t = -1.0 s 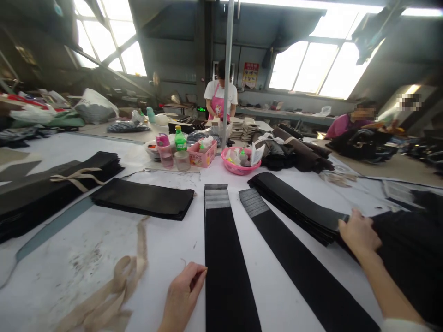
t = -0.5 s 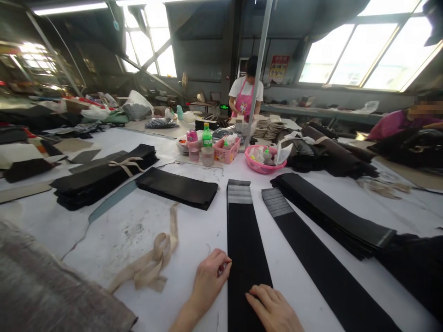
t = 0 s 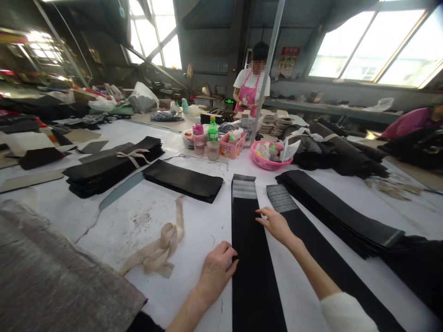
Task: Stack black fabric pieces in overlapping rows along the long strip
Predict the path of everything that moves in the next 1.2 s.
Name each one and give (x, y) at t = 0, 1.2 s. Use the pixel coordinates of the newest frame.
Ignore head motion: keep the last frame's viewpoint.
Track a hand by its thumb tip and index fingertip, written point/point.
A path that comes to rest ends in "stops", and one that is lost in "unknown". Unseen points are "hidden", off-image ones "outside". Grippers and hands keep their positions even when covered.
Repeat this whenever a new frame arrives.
black fabric strip with wide gray edge: (253, 263) (252, 254)
left hand: (234, 260)/(238, 258) (232, 251)/(234, 250)
right hand: (259, 219)/(256, 214) (249, 201)/(248, 195)

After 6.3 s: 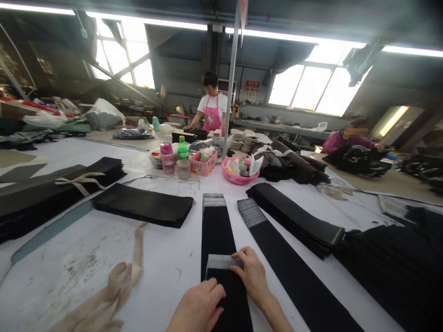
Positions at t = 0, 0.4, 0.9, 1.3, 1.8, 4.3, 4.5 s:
black fabric strip with wide gray edge: (228, 312) (217, 329) stops
long black fabric strip with narrow gray edge: (298, 275) (298, 275) (298, 275) (282, 270) (288, 270) outside (225, 329)
left hand: (220, 314)/(225, 309) (218, 314)/(227, 293) (219, 313)/(227, 292) (219, 313)/(227, 292) (229, 300)/(234, 288) outside outside
right hand: (234, 267)/(232, 260) (255, 230)/(252, 228) (257, 228)/(256, 226) (257, 227)/(256, 226) (261, 230)/(259, 232) (241, 273)/(245, 282) (240, 272)/(244, 282)

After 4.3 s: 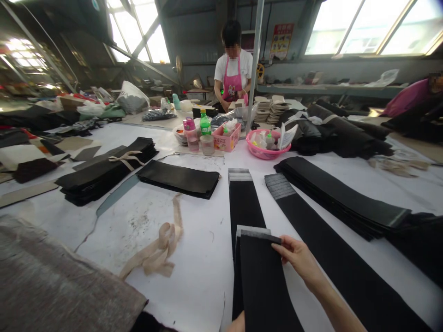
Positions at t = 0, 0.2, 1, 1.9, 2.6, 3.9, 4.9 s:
long black fabric strip with narrow gray edge: (267, 295) (263, 287) (272, 261) (267, 252) stops
left hand: (266, 331)/(265, 307) (249, 304)/(244, 300) (245, 234)/(241, 243) (243, 230)/(240, 241) (241, 231)/(238, 241) stops
right hand: (274, 243)/(278, 251) (272, 242)/(276, 251) (276, 237)/(277, 247) (273, 234)/(274, 243) (270, 233)/(271, 241) stops

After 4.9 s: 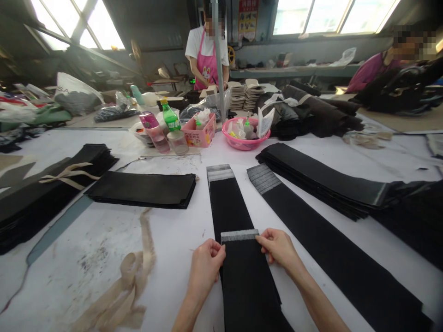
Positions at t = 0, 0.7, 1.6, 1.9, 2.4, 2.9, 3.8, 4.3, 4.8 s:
long black fabric strip with narrow gray edge: (251, 292) (251, 301) (251, 307) (254, 305) (252, 306) (250, 307) (250, 305) stops
left hand: (224, 244)/(222, 254) (223, 245)/(222, 255) (226, 250)/(231, 238) (233, 254)/(243, 239) (231, 255)/(242, 239) (228, 257)/(234, 244) (229, 238)/(232, 239) (231, 240)/(235, 236) (231, 243)/(236, 235)
right hand: (258, 236)/(262, 243) (256, 237)/(261, 243) (257, 236)/(264, 238) (257, 235)/(264, 238) (256, 235)/(262, 239) (245, 237)/(243, 233) (241, 236)/(240, 235) (242, 237)/(239, 241) (242, 239)/(240, 240)

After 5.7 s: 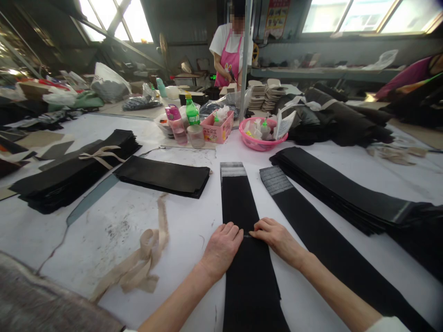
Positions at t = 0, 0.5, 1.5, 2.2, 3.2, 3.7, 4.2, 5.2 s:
long black fabric strip with narrow gray edge: (253, 290) (253, 291) (254, 293) (256, 296) (258, 304) (258, 304) (256, 315) (297, 324)
left hand: (238, 238)/(244, 231) (237, 238)/(243, 231) (234, 239)/(241, 232) (229, 241)/(238, 235) (229, 241)/(238, 236) (237, 247)/(248, 236) (236, 246)/(239, 235) (222, 243)/(226, 243)
right hand: (256, 236)/(250, 236) (258, 235)/(249, 235) (259, 235)/(250, 235) (269, 237)/(257, 236) (277, 239)/(270, 233) (272, 247)/(267, 237) (250, 244)/(251, 238) (315, 205)/(303, 208)

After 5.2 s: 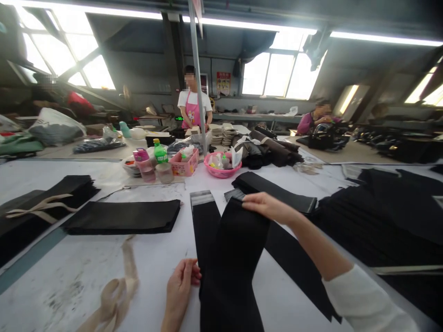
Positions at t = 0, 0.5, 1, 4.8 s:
long black fabric strip with narrow gray edge: (234, 272) (265, 209) (275, 190) (274, 195)
black fabric strip with wide gray edge: (206, 235) (206, 235) (206, 235) (219, 305)
left hand: (194, 261)/(199, 263) (203, 268)/(204, 269) (204, 266)/(206, 269) (213, 256)/(213, 243)

